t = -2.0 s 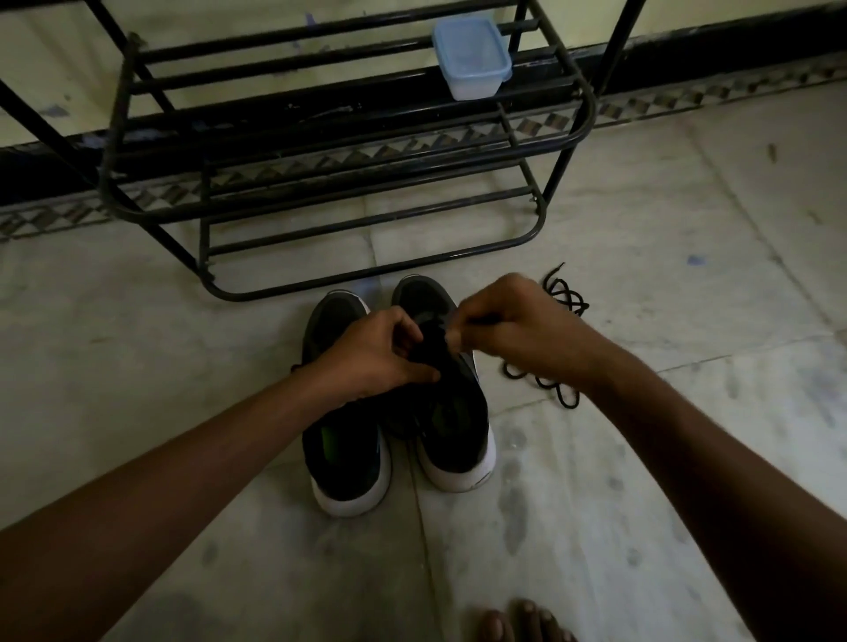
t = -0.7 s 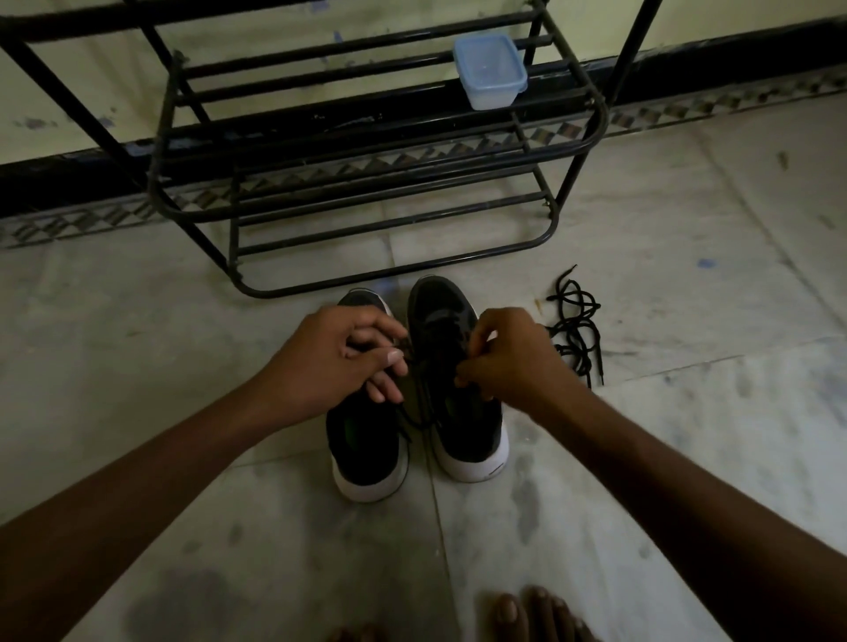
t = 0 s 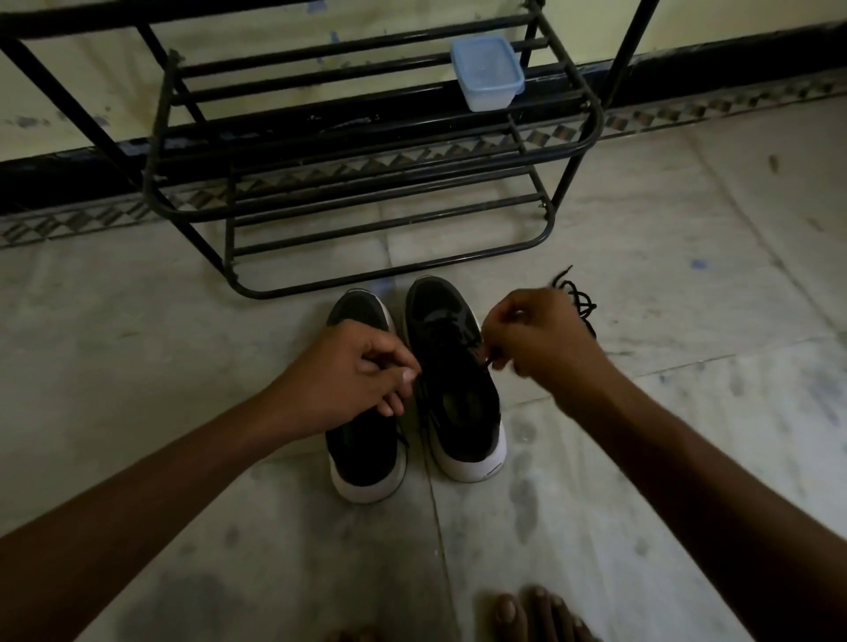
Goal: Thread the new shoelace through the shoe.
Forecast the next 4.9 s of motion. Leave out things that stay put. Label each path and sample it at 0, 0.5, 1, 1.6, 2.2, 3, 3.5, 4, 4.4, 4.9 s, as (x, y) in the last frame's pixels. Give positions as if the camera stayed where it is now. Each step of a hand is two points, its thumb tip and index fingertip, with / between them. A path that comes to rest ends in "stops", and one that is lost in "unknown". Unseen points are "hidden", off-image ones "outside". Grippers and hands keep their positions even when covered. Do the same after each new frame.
black shoelace: (443, 357) (451, 348) (440, 350) (438, 337) (432, 341) (432, 360) (439, 361) (439, 353) (444, 347) (451, 357)
left hand: (407, 371)/(419, 373) (462, 408)/(478, 398) (456, 342)/(467, 347) (440, 331)/(437, 290) (419, 323)/(429, 316) (428, 347)/(430, 349) (436, 351)/(434, 353) (437, 361)/(440, 317) (448, 386)/(443, 319) (450, 387)/(447, 320)
right hand: (488, 334)/(486, 333) (475, 283)/(465, 289) (445, 302)/(450, 291) (458, 301)/(456, 303) (458, 337)/(467, 312) (454, 372)/(450, 342) (449, 363)/(449, 346) (448, 357)/(444, 352) (485, 328)/(476, 327) (467, 359)/(465, 368)

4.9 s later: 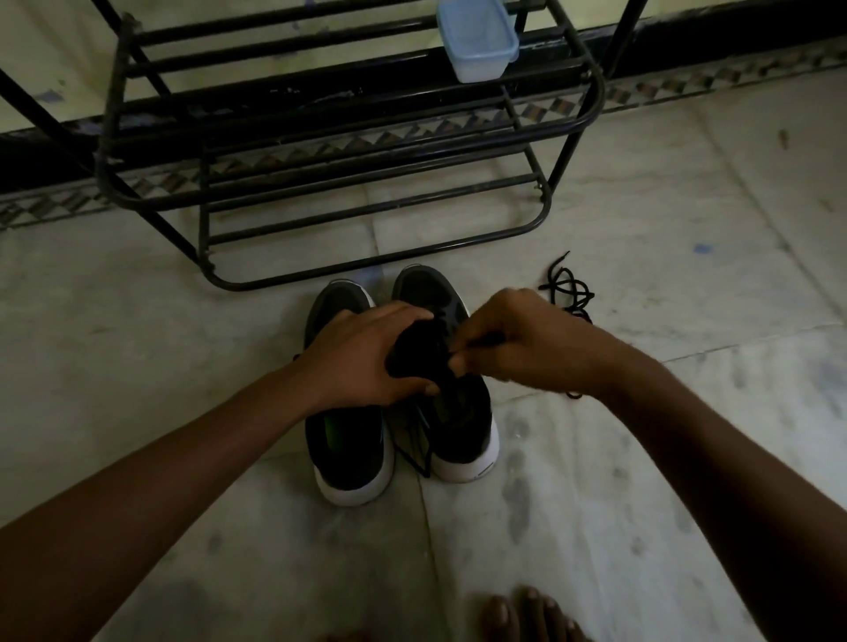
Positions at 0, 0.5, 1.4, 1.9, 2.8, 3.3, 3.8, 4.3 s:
black shoelace: (439, 355) (443, 389) (428, 381) (453, 340) (458, 322) (455, 325) (450, 327) (451, 330)
left hand: (439, 387)/(435, 313) (429, 396)/(438, 389) (388, 413)/(407, 417) (441, 362)/(460, 287) (446, 367)/(444, 352) (451, 354)/(449, 343) stops
right hand: (455, 360)/(454, 369) (463, 415)/(456, 433) (483, 403)/(469, 405) (473, 298)/(468, 296) (477, 322)/(476, 313) (470, 338)/(466, 314) (463, 332)/(453, 301) (458, 341)/(466, 321)

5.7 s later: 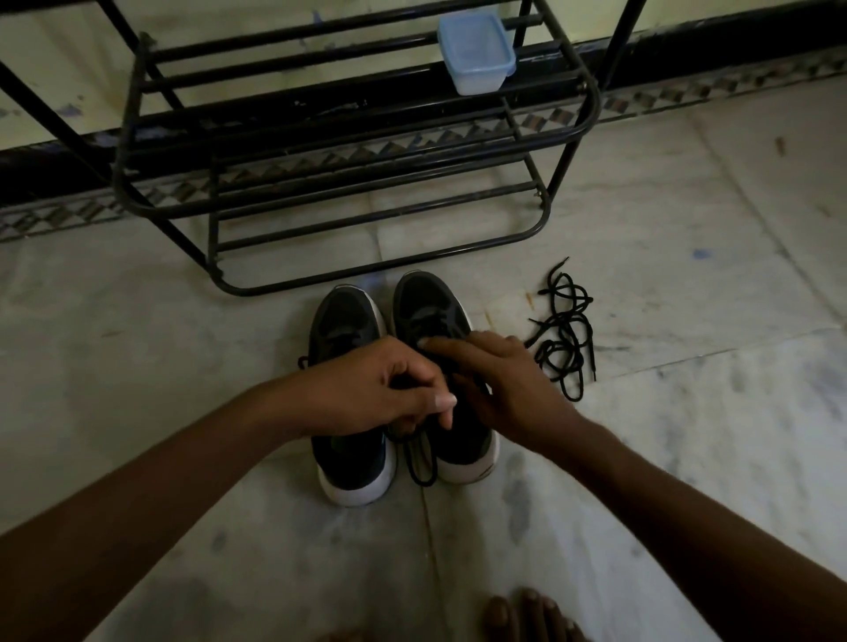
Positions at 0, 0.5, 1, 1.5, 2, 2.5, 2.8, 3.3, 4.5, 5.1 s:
black shoelace: (430, 377) (448, 377) (439, 370) (425, 343) (420, 330) (427, 325) (439, 311) (452, 307) (461, 338) (456, 344)
left hand: (456, 395)/(454, 418) (456, 401)/(414, 409) (412, 346)/(405, 360) (402, 319)/(404, 322) (421, 273)/(426, 275) (432, 270)/(437, 270) (434, 269)/(438, 268) (429, 278)/(423, 268) (453, 366)/(448, 360) (402, 309)/(407, 317)
right hand: (452, 377)/(433, 343) (504, 406)/(475, 403) (521, 419)/(501, 412) (456, 340)/(445, 340) (418, 344)/(419, 331) (436, 326)/(456, 289) (447, 308)/(453, 297) (474, 328)/(474, 319) (461, 357)/(474, 336) (466, 382)/(468, 357)

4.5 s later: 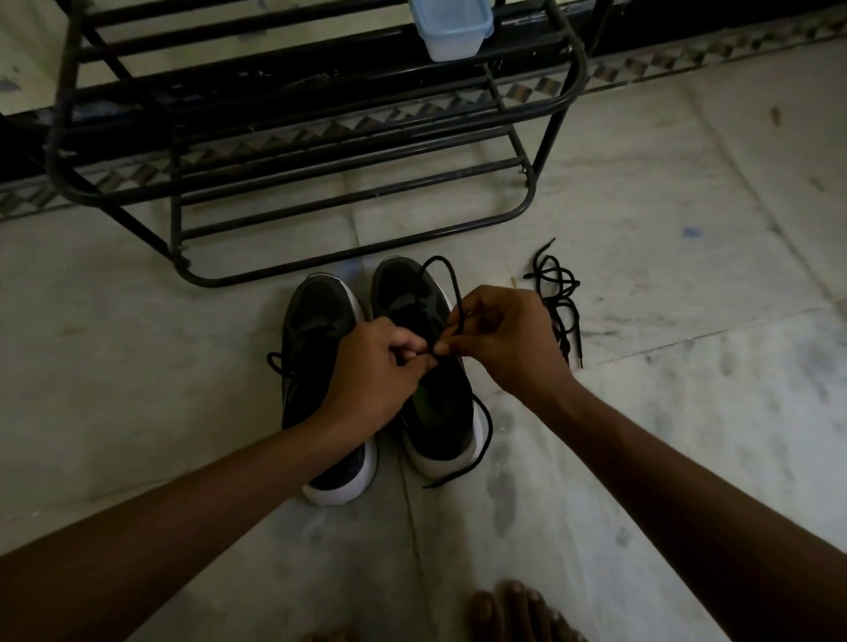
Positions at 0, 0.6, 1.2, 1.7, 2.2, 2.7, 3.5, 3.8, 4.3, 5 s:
black shoelace: (441, 328) (433, 336) (419, 356) (463, 362) (479, 364) (393, 353) (382, 324) (395, 335) (404, 338) (405, 342)
left hand: (433, 358)/(428, 352) (374, 301)/(380, 310) (416, 369)/(415, 396) (447, 367)/(466, 370) (446, 390)/(461, 392) (364, 342)/(380, 333) (325, 305)/(332, 306) (372, 341)/(374, 328) (388, 343)/(395, 333) (394, 342)/(395, 331)
right hand: (441, 349)/(454, 326) (447, 375)/(448, 348) (447, 372)/(448, 331) (495, 345)/(473, 349) (513, 354)/(517, 362) (422, 349)/(413, 326) (436, 341)/(434, 309) (431, 362)/(445, 337) (419, 375)/(419, 356) (412, 365)/(407, 355)

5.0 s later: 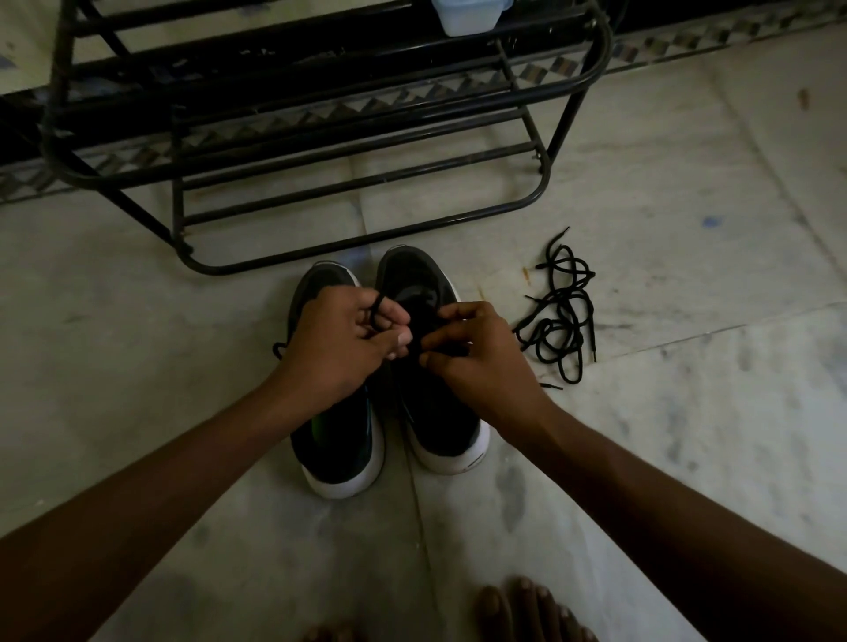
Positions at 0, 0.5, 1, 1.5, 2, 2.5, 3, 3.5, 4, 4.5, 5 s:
black shoelace: (414, 334) (415, 336) (416, 336) (417, 337) (418, 340) (419, 338) (422, 335) (452, 346) (445, 369) (440, 378) (424, 405)
left hand: (403, 333)/(405, 322) (409, 330)/(409, 318) (406, 328)/(406, 316) (409, 332)/(407, 319) (410, 343)/(407, 332) (409, 347)/(409, 331) (413, 365)/(411, 334) (416, 364)/(412, 339) (421, 372)/(437, 337) (408, 429)/(432, 422) (430, 353)/(421, 342)
right hand: (422, 357)/(416, 347) (412, 357)/(418, 348) (420, 356)/(420, 356) (420, 354)/(420, 350) (425, 359)/(419, 345) (424, 353)/(419, 343) (446, 339)/(439, 336) (471, 310)/(483, 320) (461, 394)/(463, 408) (486, 413)/(477, 405) (433, 424)/(439, 444)

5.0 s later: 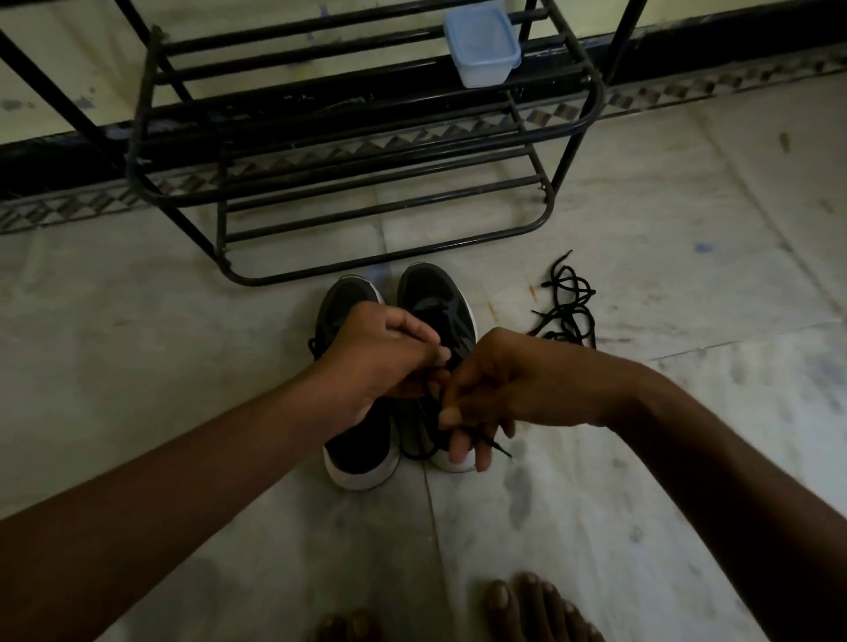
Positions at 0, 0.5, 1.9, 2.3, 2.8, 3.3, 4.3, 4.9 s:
black shoelace: (441, 394) (418, 358) (453, 328) (447, 329) (443, 341) (445, 346) (444, 331) (440, 332)
left hand: (446, 352)/(439, 342) (391, 323)/(387, 336) (438, 329)/(436, 309) (405, 320)/(418, 315) (410, 357)/(420, 344) (411, 352)/(415, 358) (437, 341)/(433, 320) (420, 323)/(421, 316)
right hand: (450, 407)/(455, 426) (437, 388)/(451, 371) (466, 316)/(466, 309) (487, 322)/(475, 320) (475, 352)/(474, 334) (482, 348)/(471, 347) (457, 331)/(447, 324) (457, 324)/(455, 323)

